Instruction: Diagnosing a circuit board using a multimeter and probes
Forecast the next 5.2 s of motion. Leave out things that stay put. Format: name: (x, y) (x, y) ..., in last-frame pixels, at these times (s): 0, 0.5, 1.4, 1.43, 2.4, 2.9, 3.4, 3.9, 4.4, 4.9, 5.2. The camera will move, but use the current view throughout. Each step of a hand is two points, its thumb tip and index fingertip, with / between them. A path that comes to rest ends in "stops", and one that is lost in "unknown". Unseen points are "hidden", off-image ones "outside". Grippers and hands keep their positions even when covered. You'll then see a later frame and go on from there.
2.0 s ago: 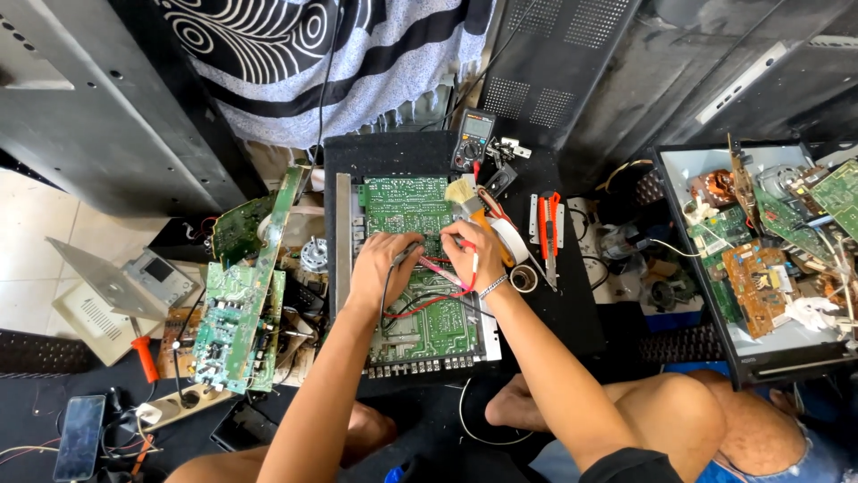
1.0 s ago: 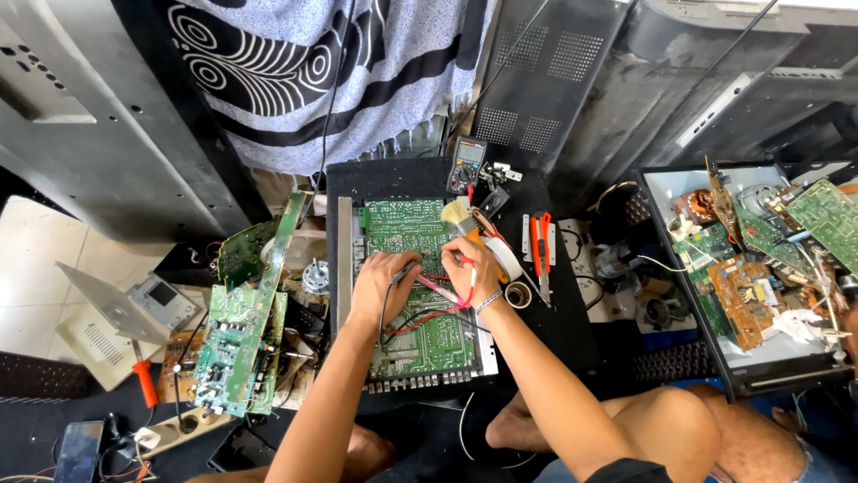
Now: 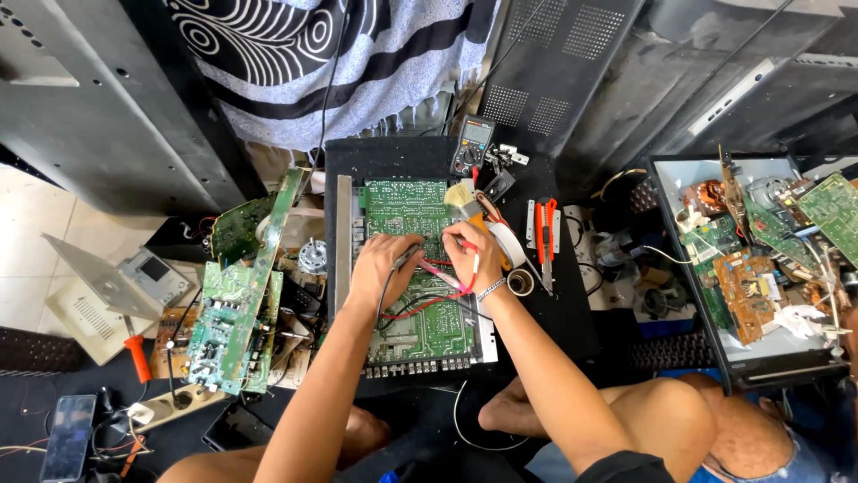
red multimeter probe: (468, 244) (465, 244) (460, 244) (459, 244) hidden hidden (461, 250) (455, 243) (466, 236) (467, 229) (466, 222)
black multimeter probe: (406, 256) (403, 255) (398, 253) (398, 253) hidden hidden (406, 248) (403, 242) (400, 225) (408, 222) (405, 219)

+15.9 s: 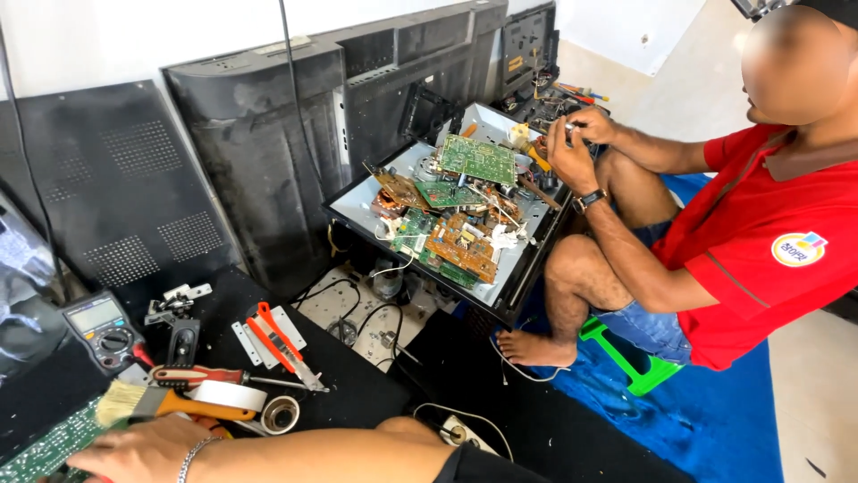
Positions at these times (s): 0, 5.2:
right hand: outside/(70, 462) (82, 469)/(66, 464)

